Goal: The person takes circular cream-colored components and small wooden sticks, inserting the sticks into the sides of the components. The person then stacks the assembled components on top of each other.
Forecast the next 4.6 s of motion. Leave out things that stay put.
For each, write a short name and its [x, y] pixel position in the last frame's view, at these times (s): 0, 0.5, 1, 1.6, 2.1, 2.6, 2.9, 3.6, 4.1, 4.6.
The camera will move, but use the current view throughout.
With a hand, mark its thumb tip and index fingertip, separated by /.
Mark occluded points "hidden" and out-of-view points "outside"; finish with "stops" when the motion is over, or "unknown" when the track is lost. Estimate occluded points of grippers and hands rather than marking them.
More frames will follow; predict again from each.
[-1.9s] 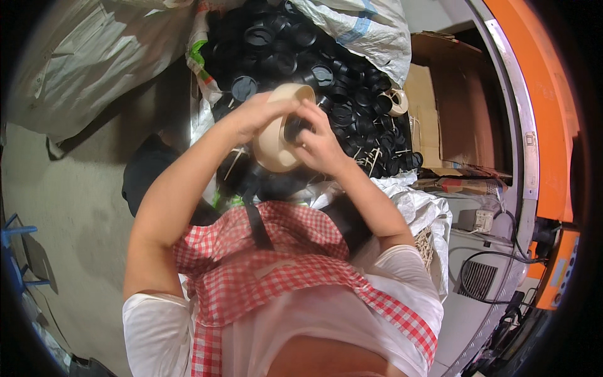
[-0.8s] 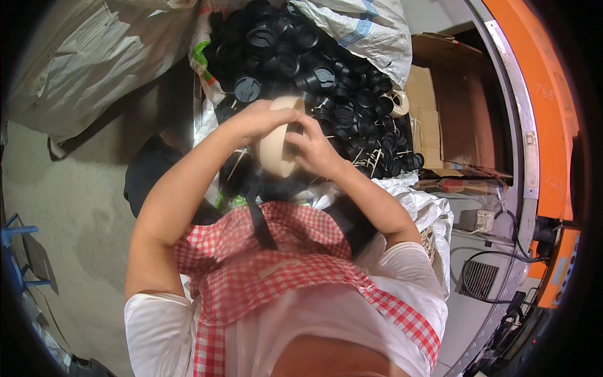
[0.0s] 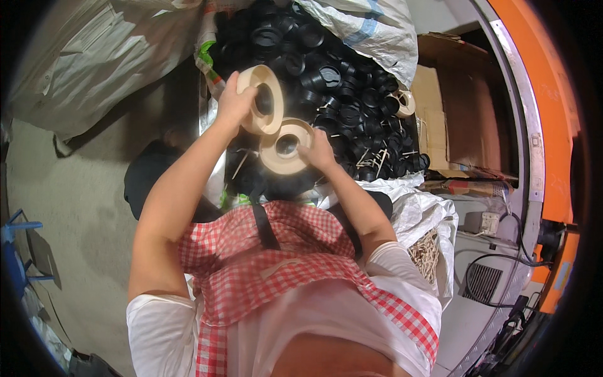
cream plastic ring: [260, 99] [252, 125] [252, 125] [252, 125] [252, 125] [252, 125] [252, 125] hidden hidden hidden
cream plastic ring: [286, 147] [298, 129] [280, 103] [295, 118] [297, 109] [263, 128] [261, 136] stops
cream plastic ring: [403, 103] [403, 103] [403, 103] [403, 103] [403, 103] [403, 103] [403, 96] [378, 124] [347, 115] [329, 124]
black plastic cap: hidden hidden [313, 115] [311, 116] [308, 117] [260, 130] [261, 137] stops
black plastic cap: hidden hidden hidden hidden hidden [391, 122] [385, 108] [361, 144] [319, 152] [321, 119]
left hand: [251, 90]/[234, 73] [295, 113]/[296, 108] [294, 112]/[291, 96] [307, 132]/[308, 114] [306, 131]/[304, 111] [240, 114]/[236, 93] [239, 109]/[234, 88] [269, 109]/[267, 90] [297, 96]/[308, 102] [317, 131]/[313, 104]
right hand: [299, 144]/[312, 126] [314, 130]/[315, 117] [319, 111]/[318, 106] [300, 133]/[305, 121] [307, 127]/[295, 133] [388, 121]/[398, 121] [390, 107]/[406, 96] [362, 147]/[365, 137] [321, 129]/[319, 109] [335, 113]/[337, 106]

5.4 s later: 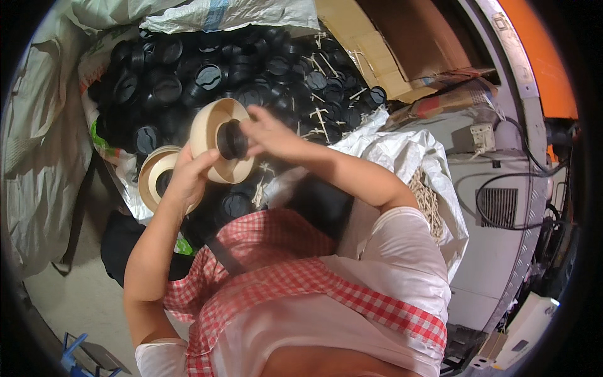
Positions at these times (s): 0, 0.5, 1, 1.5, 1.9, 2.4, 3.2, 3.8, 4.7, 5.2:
cream plastic ring: [223, 140] [196, 109] [195, 110] [199, 116] [205, 115] [203, 119] [202, 122] [138, 121] [154, 179] [151, 175]
black plastic cap: [232, 139] [197, 110] [196, 113] [202, 118] [208, 119] [207, 121] [205, 125] [156, 112] [195, 153] [181, 162]
left hand: [217, 152]/[218, 131] [164, 131]/[172, 112] [167, 133]/[170, 114] [175, 137]/[175, 120] [183, 135]/[182, 119] [182, 140]/[179, 123] [177, 147]/[176, 125] [137, 136]/[139, 113] [177, 151]/[179, 132] [192, 157]/[183, 129]
right hand: [242, 125]/[248, 113] [214, 99]/[203, 76] [330, 67]/[329, 51] [327, 77]/[334, 58] [309, 67]/[322, 66] [315, 91]/[329, 76] [330, 110]/[337, 112] [223, 92]/[224, 61] [208, 160]/[185, 140] [207, 148]/[209, 123]

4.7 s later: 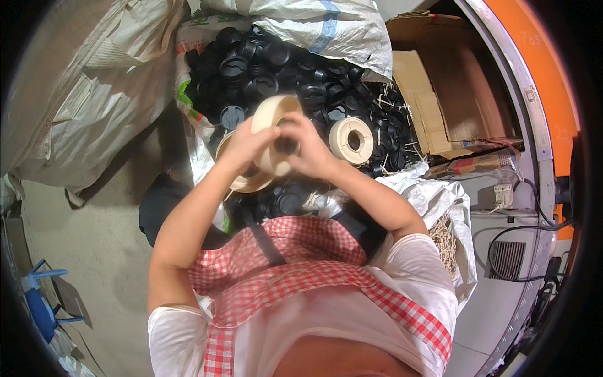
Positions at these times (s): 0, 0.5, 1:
cream plastic ring: [277, 134] [280, 127] [248, 150]
black plastic cap: [286, 139] [264, 145] [248, 149]
left hand: [278, 129]/[279, 118] [287, 140]/[282, 118] [231, 128]/[223, 112]
right hand: [290, 151]/[282, 126] [296, 140]/[295, 124] [337, 157]/[348, 134]

